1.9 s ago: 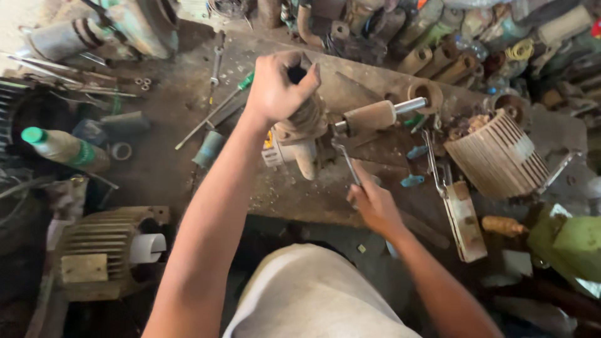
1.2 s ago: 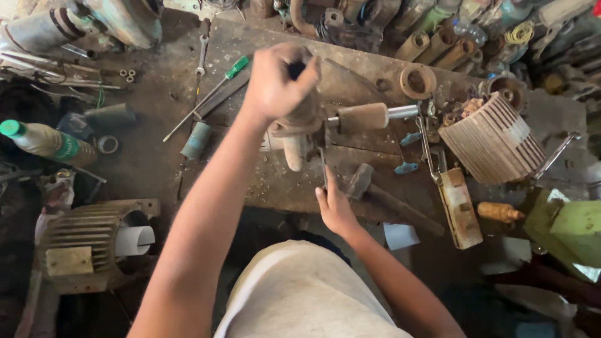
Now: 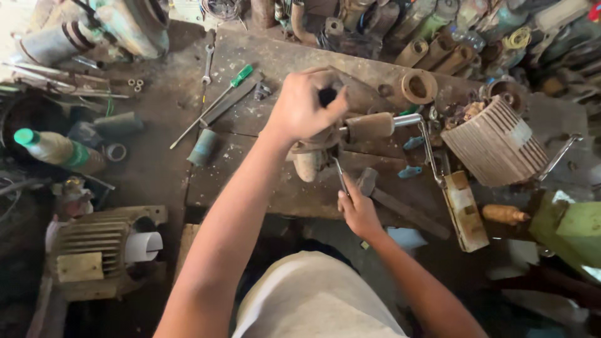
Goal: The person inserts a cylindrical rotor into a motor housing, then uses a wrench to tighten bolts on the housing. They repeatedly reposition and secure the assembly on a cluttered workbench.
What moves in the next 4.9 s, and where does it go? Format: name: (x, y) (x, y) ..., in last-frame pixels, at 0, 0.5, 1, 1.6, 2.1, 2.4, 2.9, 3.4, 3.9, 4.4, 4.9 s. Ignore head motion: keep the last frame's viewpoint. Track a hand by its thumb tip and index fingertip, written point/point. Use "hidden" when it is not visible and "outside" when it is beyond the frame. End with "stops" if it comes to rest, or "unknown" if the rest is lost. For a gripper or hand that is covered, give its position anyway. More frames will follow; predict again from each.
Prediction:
rusty pump housing with rotor shaft: (317, 139) (323, 140) (314, 140) (307, 137) (323, 141) (331, 143) (341, 145) (334, 141) (329, 144) (334, 145) (335, 157)
steel ring wrench: (342, 178) (332, 179) (338, 178) (341, 181) (343, 183) (338, 199) (342, 179) (331, 177) (330, 177) (338, 180) (383, 162)
left hand: (343, 94)/(333, 91) (345, 92)/(326, 94) (349, 95)/(338, 92) (348, 90)/(335, 87) (347, 96)/(334, 94) (347, 101)/(324, 97) (357, 85)/(334, 88) (353, 80)/(331, 86) (352, 82)/(333, 91) (355, 85)/(335, 94) (352, 104)/(336, 100)
right hand: (342, 195)/(345, 174) (328, 193)/(335, 173) (328, 199)/(339, 184) (337, 212)/(342, 199) (346, 200)/(348, 184) (345, 214)/(343, 196) (342, 195)/(342, 170) (334, 191)/(325, 184) (332, 182)/(329, 203) (344, 191)/(339, 207) (388, 170)/(394, 165)

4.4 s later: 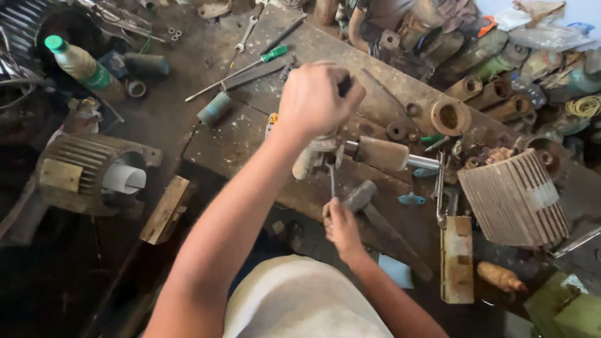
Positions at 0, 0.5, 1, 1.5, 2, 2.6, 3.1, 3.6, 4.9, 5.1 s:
rusty pump housing with rotor shaft: (324, 144) (321, 156) (307, 147) (306, 150) (318, 146) (322, 144) (326, 134) (331, 120) (312, 129) (315, 131)
steel ring wrench: (332, 186) (388, 184) (382, 174) stops
wooden-handled sledge hammer: (377, 220) (377, 220) (368, 209) (291, 230) (323, 222) (337, 230) (401, 223) (408, 215) stops
left hand: (362, 87)/(341, 92) (352, 106)/(339, 98) (341, 110)/(327, 93) (347, 119)/(339, 96) (358, 117)/(350, 92) (361, 107)/(354, 88) (348, 95)/(342, 74) (330, 76)/(321, 64) (230, 171)/(235, 166) (237, 183)/(245, 173)
right hand: (336, 199)/(327, 214) (390, 193)/(400, 190) (360, 213)/(375, 204) (280, 239)/(291, 233) (311, 233)/(324, 221) (327, 234)/(346, 225) (388, 220)/(409, 215) (382, 153)/(389, 116) (351, 179)/(363, 142) (350, 179)/(367, 145)

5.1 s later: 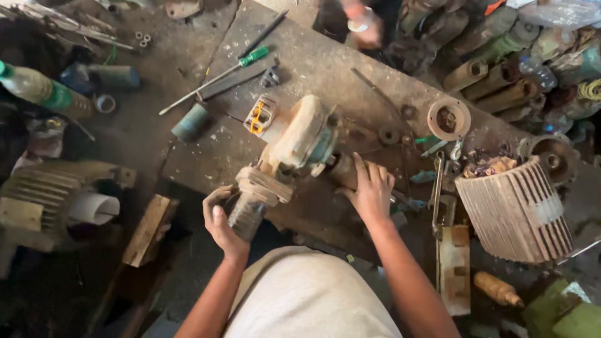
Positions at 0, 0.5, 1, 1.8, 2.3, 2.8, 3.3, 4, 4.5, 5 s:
steel ring wrench: (383, 179) (383, 179) (383, 179) (383, 179) (383, 179) (383, 179) (383, 179) (383, 179) (393, 155) (367, 184)
wooden-handled sledge hammer: (398, 235) (393, 242) (380, 145) (319, 46) (338, 25) (324, 129) (327, 156) (381, 223) stops
left hand: (217, 207)/(227, 193) (252, 218)/(247, 204) (266, 217)/(242, 198) (271, 211)/(247, 192) (278, 208)/(249, 190) (276, 207)/(251, 194) (275, 210)/(249, 195) (265, 221)/(246, 211) (268, 222)/(239, 209) (277, 224)/(243, 202)
right hand: (340, 192)/(356, 158) (389, 258)/(404, 242) (377, 178)/(382, 137) (302, 102)/(326, 56) (296, 88)/(318, 22) (337, 151)/(344, 116) (338, 184)/(346, 158) (400, 209)/(408, 200) (398, 163)/(405, 161) (387, 202)/(392, 192)

